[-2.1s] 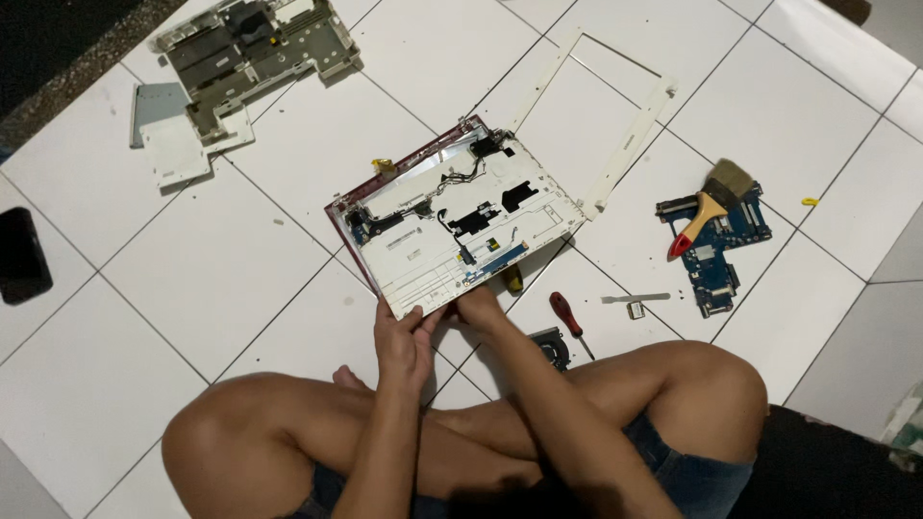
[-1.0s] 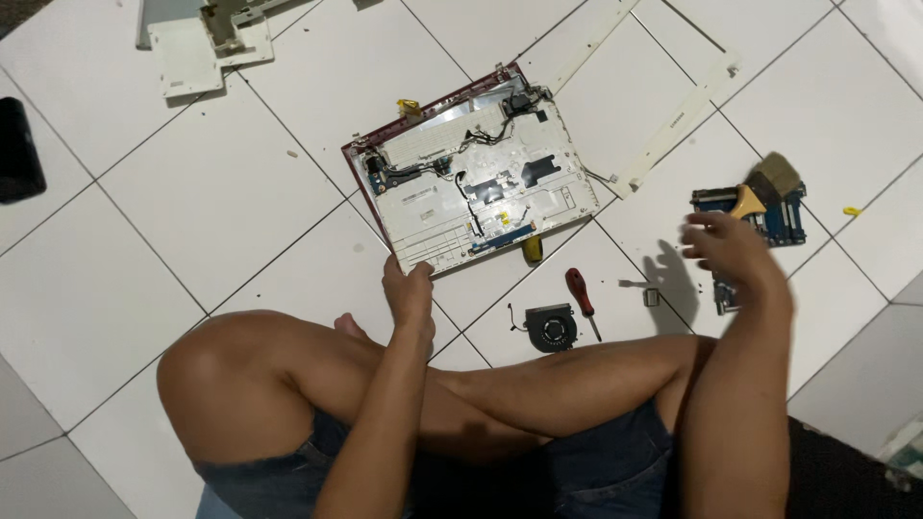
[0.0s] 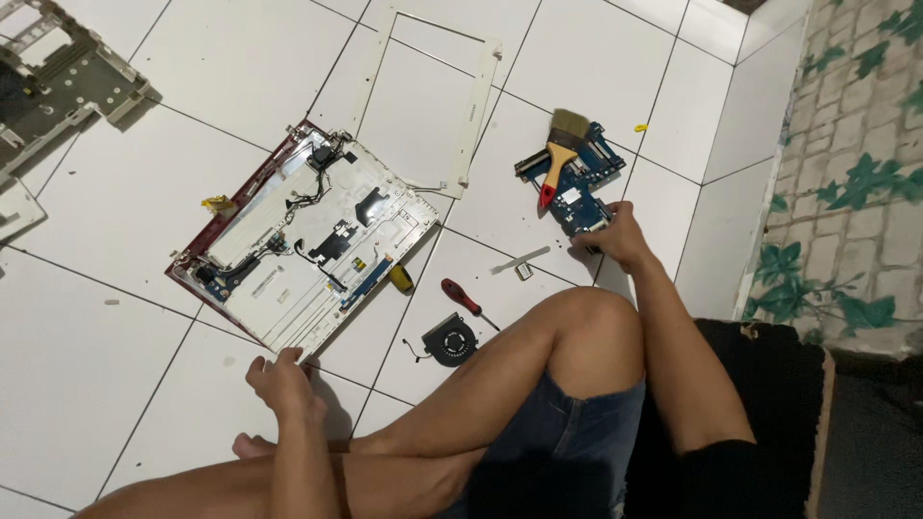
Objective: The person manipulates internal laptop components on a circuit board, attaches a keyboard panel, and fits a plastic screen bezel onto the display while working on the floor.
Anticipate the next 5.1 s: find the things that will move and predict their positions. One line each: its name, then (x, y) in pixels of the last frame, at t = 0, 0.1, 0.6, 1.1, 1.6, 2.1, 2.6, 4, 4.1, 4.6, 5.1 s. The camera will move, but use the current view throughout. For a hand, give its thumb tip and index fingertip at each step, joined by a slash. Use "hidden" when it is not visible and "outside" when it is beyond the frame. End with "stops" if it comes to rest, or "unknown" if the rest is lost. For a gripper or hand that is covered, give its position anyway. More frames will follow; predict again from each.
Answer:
white and maroon open laptop chassis: (306, 242) (305, 242) (306, 245) (205, 262) stops
blue laptop motherboard: (577, 182) (578, 177) (589, 185) (479, 221) (304, 232) (304, 218) (304, 221) (350, 191) stops
left hand: (304, 346)/(265, 362) (305, 345)/(265, 360) (295, 354)/(255, 364) (312, 317)/(284, 270) (292, 299)/(294, 262) (297, 285)/(290, 247) (266, 280)/(264, 247) (208, 281)/(208, 266) (211, 280)/(211, 266) (213, 282)/(211, 265) (170, 287)/(166, 270)
right hand: (570, 241)/(609, 210) (576, 233)/(611, 206) (613, 218)/(634, 193) (591, 259)/(572, 208) (456, 235)/(432, 187) (457, 203)/(445, 182) (449, 248)/(435, 201) (408, 240)/(403, 209) (404, 243)/(397, 210) (411, 248)/(400, 213) (414, 246)/(408, 213)

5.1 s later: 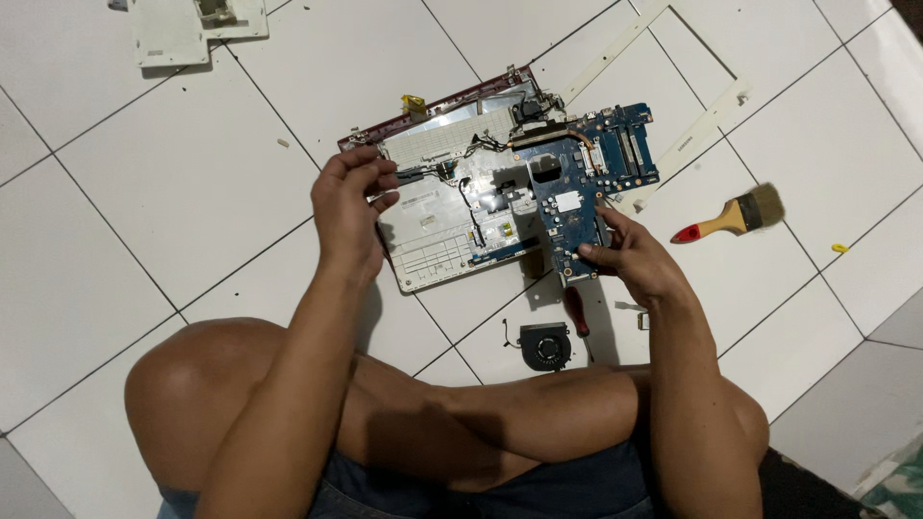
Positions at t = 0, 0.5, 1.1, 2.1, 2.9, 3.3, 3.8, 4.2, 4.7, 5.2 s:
blue laptop motherboard: (580, 176) (572, 179) (535, 249) (503, 247) (529, 280) (546, 292) (552, 271) (550, 193) (522, 197) (519, 197)
left hand: (373, 170)/(376, 152) (387, 176)/(390, 158) (461, 223)/(450, 203) (457, 245)/(449, 236) (485, 280)/(483, 265) (497, 292)/(494, 273) (503, 246)/(501, 225) (499, 243)/(497, 235) (496, 289)/(493, 263) (502, 293)/(498, 266)
right hand: (580, 247)/(586, 210) (580, 254)/(580, 214) (587, 291)/(561, 264) (586, 248)/(578, 221) (600, 287)/(594, 259) (602, 300)/(598, 286) (577, 283)/(578, 292) (546, 231)/(551, 228) (525, 229)/(530, 226) (526, 229)/(531, 222)

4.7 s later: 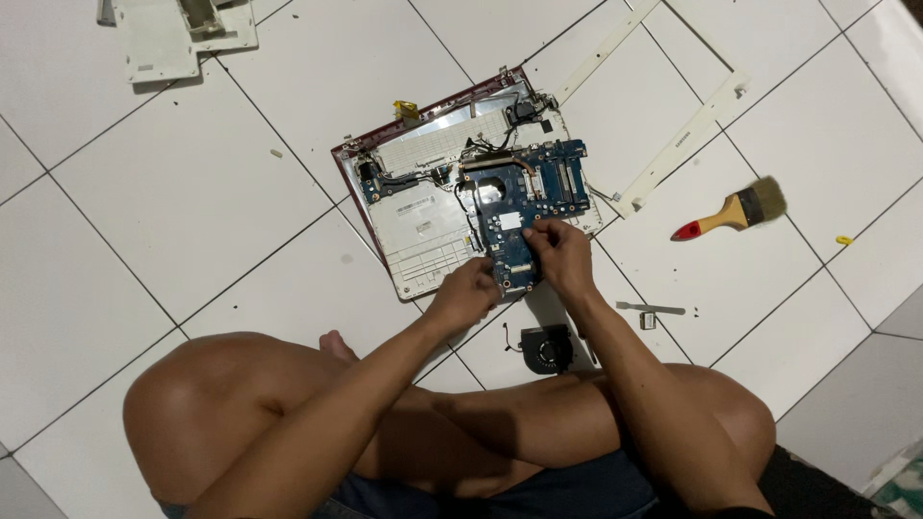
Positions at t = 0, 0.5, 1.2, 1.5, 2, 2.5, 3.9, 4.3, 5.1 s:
blue laptop motherboard: (519, 199) (516, 200) (508, 184) (508, 183) (509, 183) (558, 196) (496, 210) (497, 230) (495, 195)
left hand: (495, 293)/(492, 266) (502, 297)/(497, 270) (510, 293)/(495, 262) (509, 293)/(494, 262) (507, 293)/(495, 262) (475, 257)/(475, 241) (461, 245)/(452, 217) (442, 202)/(456, 178) (433, 227)/(432, 211)
right hand: (524, 231)/(529, 227) (525, 231)/(530, 224) (518, 213)/(522, 207) (518, 212)/(522, 207) (520, 217)/(522, 210) (588, 217)/(579, 208) (529, 207)/(524, 205) (554, 207)/(569, 188) (557, 191)/(574, 180)

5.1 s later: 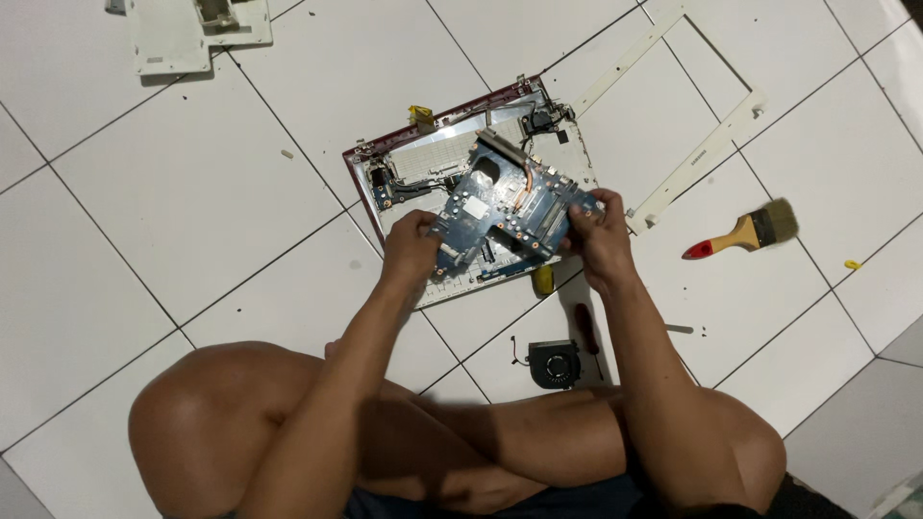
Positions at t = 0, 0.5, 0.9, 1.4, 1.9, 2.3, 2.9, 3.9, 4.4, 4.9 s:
white and maroon open laptop chassis: (470, 192) (470, 192) (470, 192) (470, 192) (481, 195) (539, 212) (561, 203) stops
blue laptop motherboard: (508, 206) (521, 221) (541, 196) (539, 232) (636, 200) (721, 191) (808, 190) (593, 232) (613, 261) (588, 252)
left hand: (443, 236)/(442, 219) (441, 227)/(440, 198) (454, 229)/(445, 199) (445, 228)/(438, 224) (403, 218)/(366, 212) (498, 289)/(498, 286) (493, 158)/(435, 138) (509, 185)/(504, 175) (551, 311)/(542, 298) (548, 314)/(539, 305)
right hand: (571, 205)/(588, 194) (573, 240)/(570, 231) (593, 226)/(589, 218) (605, 244)/(597, 233) (701, 218)/(687, 195) (813, 233)/(794, 204) (844, 266)/(833, 239) (641, 267)/(641, 255) (707, 225)/(690, 218) (651, 236)/(663, 207)

